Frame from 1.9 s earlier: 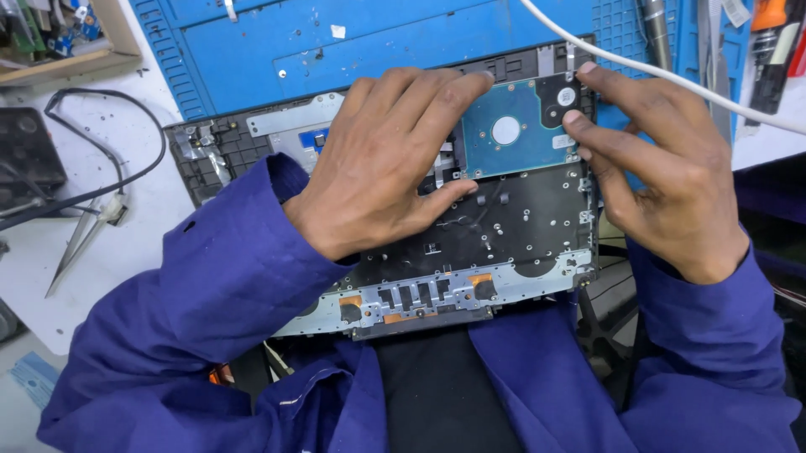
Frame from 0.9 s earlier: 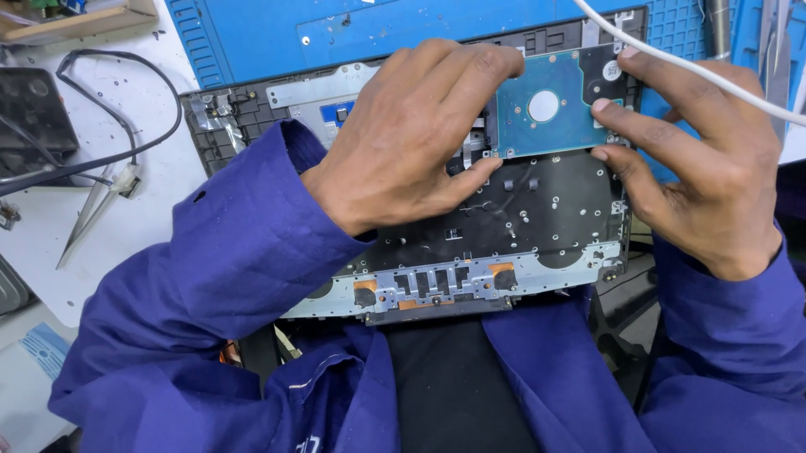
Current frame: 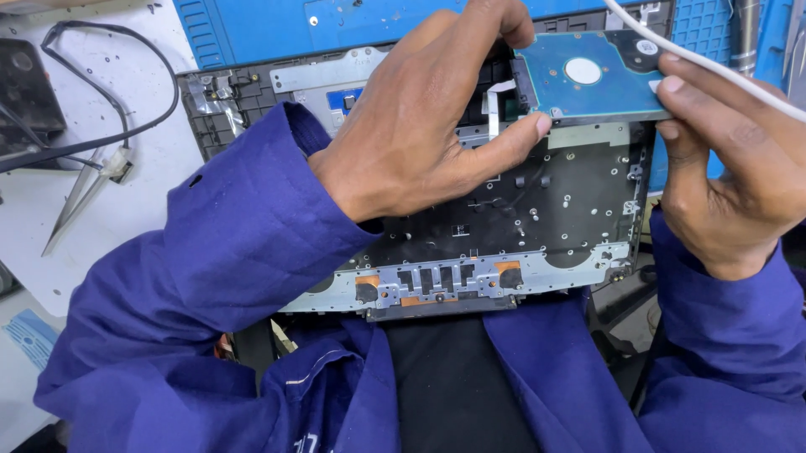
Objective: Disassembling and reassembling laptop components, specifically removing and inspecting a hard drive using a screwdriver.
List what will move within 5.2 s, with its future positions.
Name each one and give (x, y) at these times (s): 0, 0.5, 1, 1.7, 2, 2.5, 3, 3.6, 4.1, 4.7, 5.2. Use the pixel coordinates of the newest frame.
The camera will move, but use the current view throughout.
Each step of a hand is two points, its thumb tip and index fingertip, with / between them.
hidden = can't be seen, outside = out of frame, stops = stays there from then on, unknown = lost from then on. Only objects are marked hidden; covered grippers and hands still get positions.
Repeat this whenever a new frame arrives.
hard drive with blue-green circuit board: (594, 77) (597, 74) (591, 71) (577, 78) (572, 74) (574, 72) (560, 71) (563, 95) (574, 99) (576, 86) (576, 91)
left hand: (542, 118)/(525, 47) (540, 116)/(521, 48) (533, 110)/(510, 47) (525, 102)/(502, 42) (525, 102)/(495, 42) (526, 98)/(501, 31) (522, 102)/(496, 24) (497, 152)/(513, 64) (516, 164)/(524, 71) (525, 84)/(506, 75) (533, 106)/(507, 80)
right hand: (666, 114)/(665, 85) (676, 120)/(686, 102) (555, 159)/(569, 135) (546, 174)/(562, 125) (565, 162)/(567, 114) (577, 143)/(570, 98) (535, 148)/(529, 114) (621, 152)/(636, 121) (583, 146)/(598, 95) (583, 143)/(598, 94) (587, 134)/(632, 101)

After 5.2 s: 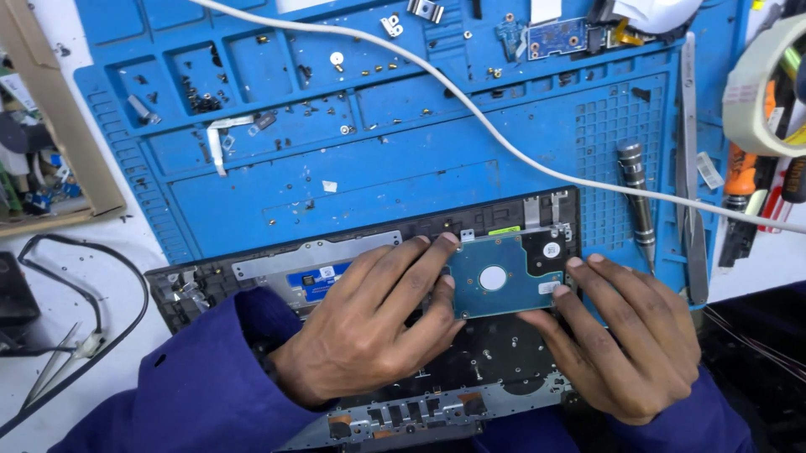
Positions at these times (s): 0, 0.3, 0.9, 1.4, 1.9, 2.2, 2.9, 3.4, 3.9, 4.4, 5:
silver and black precision screwdriver: (639, 204) (639, 204) (639, 204) (639, 204) (639, 204) (639, 204) (639, 204) (637, 198) (682, 219) (755, 214) outside
left hand: (465, 313)/(441, 291) (472, 317)/(445, 291) (473, 321)/(464, 275) (471, 317)/(462, 272) (469, 320)/(459, 272) (486, 354)/(456, 279) (504, 352)/(519, 317) (491, 342)/(523, 308) (492, 327)/(517, 305) (494, 326)/(511, 299) (499, 330)/(496, 312)
right hand: (519, 313)/(551, 291) (528, 309)/(551, 287) (530, 305)/(548, 282) (532, 309)/(544, 278) (532, 304)/(543, 278) (528, 349)/(534, 314) (594, 339)/(580, 320) (641, 242)/(646, 223) (697, 271)/(737, 222) (741, 231)/(736, 220) (233, 47)/outside

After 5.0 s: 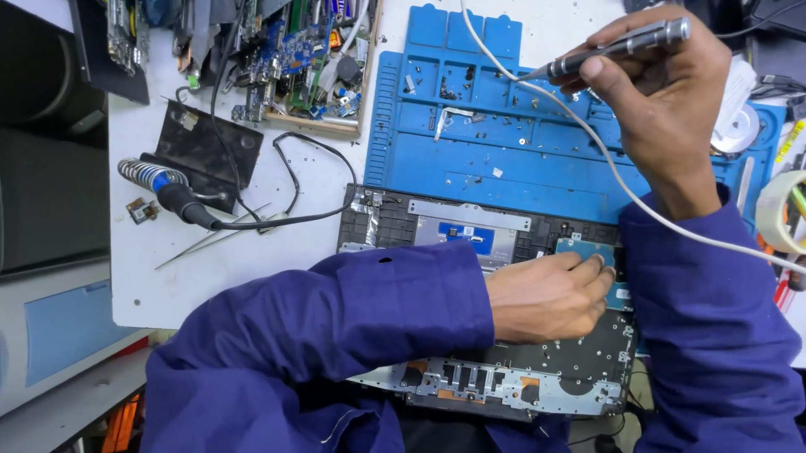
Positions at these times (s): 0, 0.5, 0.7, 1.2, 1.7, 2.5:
silver and black precision screwdriver: (607, 52) (611, 85) (610, 93) (588, 101) (575, 107) (644, 69)
left hand: (594, 303)/(587, 296) (595, 302)/(590, 293) (594, 301)/(593, 292) (593, 297)/(591, 290) (595, 299)/(592, 290) (566, 139)/(598, 128)
right hand: (578, 60)/(604, 40) (569, 83)/(588, 79) (570, 92)/(587, 87) (552, 101)/(567, 92) (541, 111)/(553, 98) (593, 79)/(609, 81)

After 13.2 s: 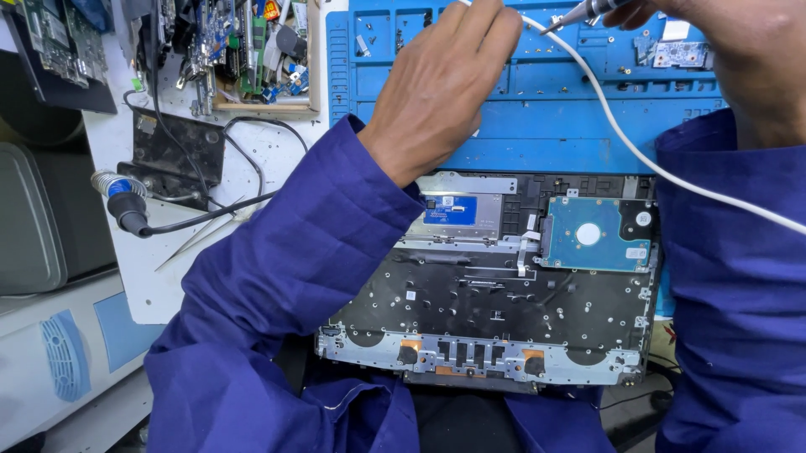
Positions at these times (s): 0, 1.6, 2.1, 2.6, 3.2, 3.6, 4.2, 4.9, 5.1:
silver and black precision screwdriver: hidden hidden hidden outside outside outside (774, 220) (745, 210) (742, 209)
tiny screw: hidden (524, 32) (521, 34) (523, 26) hidden hidden (664, 205) (641, 200) (638, 199)
left hand: (442, 63)/(498, 52) (517, 43)/outside (514, 42)/(501, 5) (520, 36)/(487, 16) (600, 177)/(596, 130) (569, 243)/(576, 267) (576, 257)/(601, 240) (573, 249)/(600, 235) (572, 250)/(599, 236)

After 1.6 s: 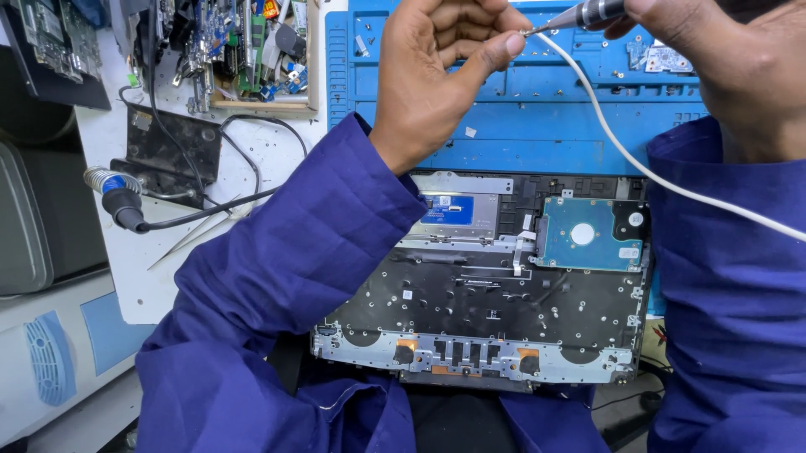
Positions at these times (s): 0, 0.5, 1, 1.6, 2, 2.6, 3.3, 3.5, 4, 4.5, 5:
silver and black precision screwdriver: hidden hidden outside outside outside (766, 221) (738, 210) (735, 209) (761, 220) (724, 260) (701, 267)
tiny screw: (525, 33) (522, 35) (524, 26) hidden hidden (659, 206) (636, 201) (634, 199) (642, 212) (595, 247) (584, 244)
left hand: (518, 43)/(504, 0) (515, 42)/(502, 6) (521, 36)/(489, 15) (599, 176)/(599, 128) (568, 242)/(576, 265) (572, 257)/(597, 240) (570, 250)/(596, 235) (568, 250)/(594, 236) (570, 250)/(591, 237) (578, 227)/(593, 226) (577, 226)/(580, 235)

